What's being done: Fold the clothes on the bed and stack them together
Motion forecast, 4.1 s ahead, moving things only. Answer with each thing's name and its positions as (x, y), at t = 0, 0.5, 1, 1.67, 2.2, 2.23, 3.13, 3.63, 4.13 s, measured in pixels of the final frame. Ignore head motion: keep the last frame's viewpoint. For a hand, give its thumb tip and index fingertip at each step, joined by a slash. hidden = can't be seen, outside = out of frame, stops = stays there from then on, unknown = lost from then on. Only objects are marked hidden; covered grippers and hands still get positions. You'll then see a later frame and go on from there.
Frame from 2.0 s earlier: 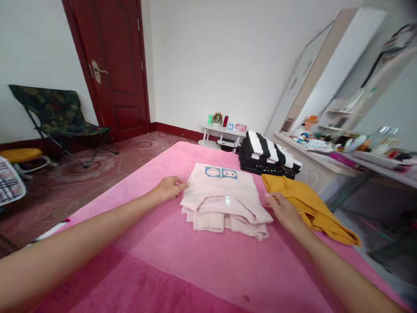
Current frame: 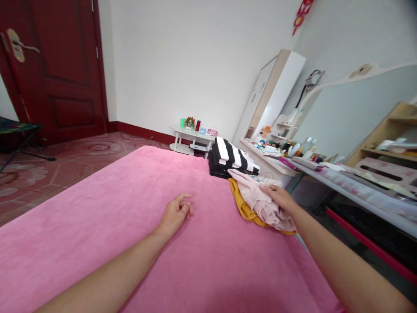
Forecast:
pale pink printed sweatshirt: (261, 198) (257, 197) (260, 200) (267, 205) (267, 205) (267, 205) (267, 205) (257, 199) (258, 200)
left hand: (190, 202)/(193, 196) (192, 203)/(195, 200) (194, 208)/(197, 208) (195, 216)/(199, 212) (196, 210)/(196, 212) (196, 209)/(195, 212) (194, 210)/(196, 209) (195, 214)/(198, 215) (195, 215)/(198, 216)
right hand: (263, 188)/(267, 189) (261, 176)/(265, 170) unknown

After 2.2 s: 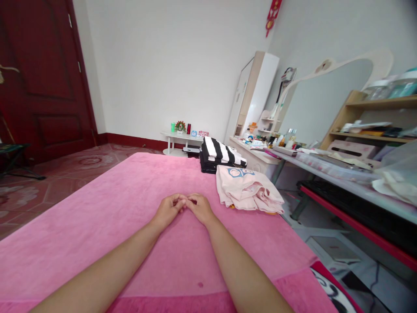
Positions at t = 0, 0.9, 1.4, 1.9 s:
right hand: (185, 201)/(183, 204) (233, 191)/(224, 184) (252, 196)/(260, 190) (254, 196)/(258, 197)

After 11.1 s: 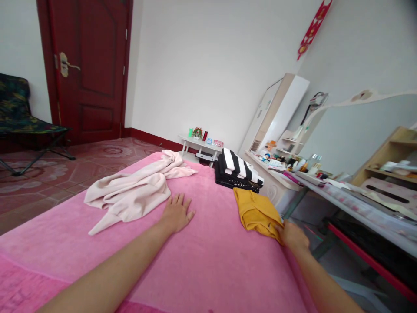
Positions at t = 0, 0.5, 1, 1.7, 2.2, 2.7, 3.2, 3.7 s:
mustard yellow garment: (259, 213) (232, 174) (190, 232) (194, 226) (196, 201) (197, 237) (193, 239) (194, 241)
left hand: (195, 211)/(191, 199) (165, 180)/(167, 172) (155, 170)/(149, 161) (174, 177)/(174, 179) (160, 156)/(159, 157) (171, 181)/(169, 183) (178, 200)/(173, 190) (178, 200)/(172, 190)
right hand: (279, 227)/(281, 228) (243, 149)/(238, 146) (226, 214)/(227, 208) (241, 194)/(244, 197) (263, 190)/(269, 193) (231, 203)/(235, 195) (226, 239)/(225, 207) (226, 238)/(224, 210)

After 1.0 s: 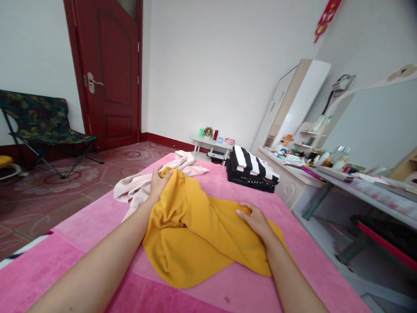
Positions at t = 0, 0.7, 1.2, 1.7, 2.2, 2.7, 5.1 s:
mustard yellow garment: (205, 228) (208, 222) (208, 198) (212, 233) (208, 235) (209, 237) (216, 178)
left hand: (170, 170)/(165, 162) (187, 176)/(188, 177) (174, 157)/(173, 158) (185, 180)/(183, 182) (192, 197)/(188, 189) (192, 197)/(186, 189) (183, 185)/(193, 166)
right hand: (240, 212)/(240, 206) (253, 192)/(257, 194) (276, 187)/(283, 190) (244, 200)/(248, 193) (240, 236)/(239, 205) (240, 235)/(238, 208) (222, 153)/(221, 148)

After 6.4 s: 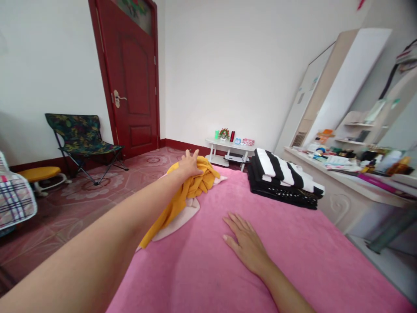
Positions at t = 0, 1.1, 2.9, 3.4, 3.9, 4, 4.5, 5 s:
mustard yellow garment: (186, 190) (182, 185) (168, 192) stops
black and white striped sweater: (285, 171) (285, 171) hidden (324, 134) hidden (225, 288) (238, 264) (257, 308)
left hand: (203, 173)/(197, 153) (212, 191)/(209, 181) (227, 214)/(226, 204) (205, 195)/(203, 188) (183, 216)/(187, 203) (189, 230)/(194, 215) (197, 254)/(201, 229) (192, 253)/(192, 248)

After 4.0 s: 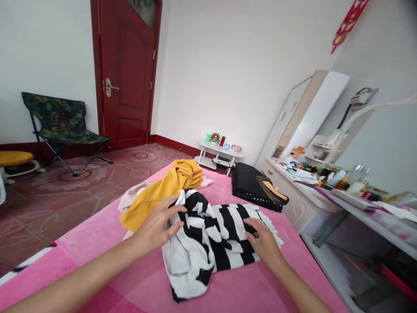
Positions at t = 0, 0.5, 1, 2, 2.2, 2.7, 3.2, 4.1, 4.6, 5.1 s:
black and white striped sweater: (210, 239) (214, 238) (219, 242) (215, 235) (211, 241) (212, 260) (213, 259) (207, 258) (200, 216) (169, 194)
left hand: (181, 221)/(186, 210) (185, 241)/(190, 222) (182, 239)/(182, 235) (193, 220)/(189, 229) (190, 220)/(185, 233) (200, 235)/(203, 225) (204, 244)/(197, 240) outside/(186, 256) (170, 216)/(180, 206) (161, 196)/(166, 179)
right hand: (247, 232)/(243, 221) (248, 239)/(244, 228) (271, 300)/(271, 299) (263, 215)/(261, 214) (284, 215)/(283, 214) (272, 226)/(270, 213) (259, 234)/(257, 227) (259, 278)/(241, 233) (249, 203)/(244, 197) (185, 176)/(190, 171)

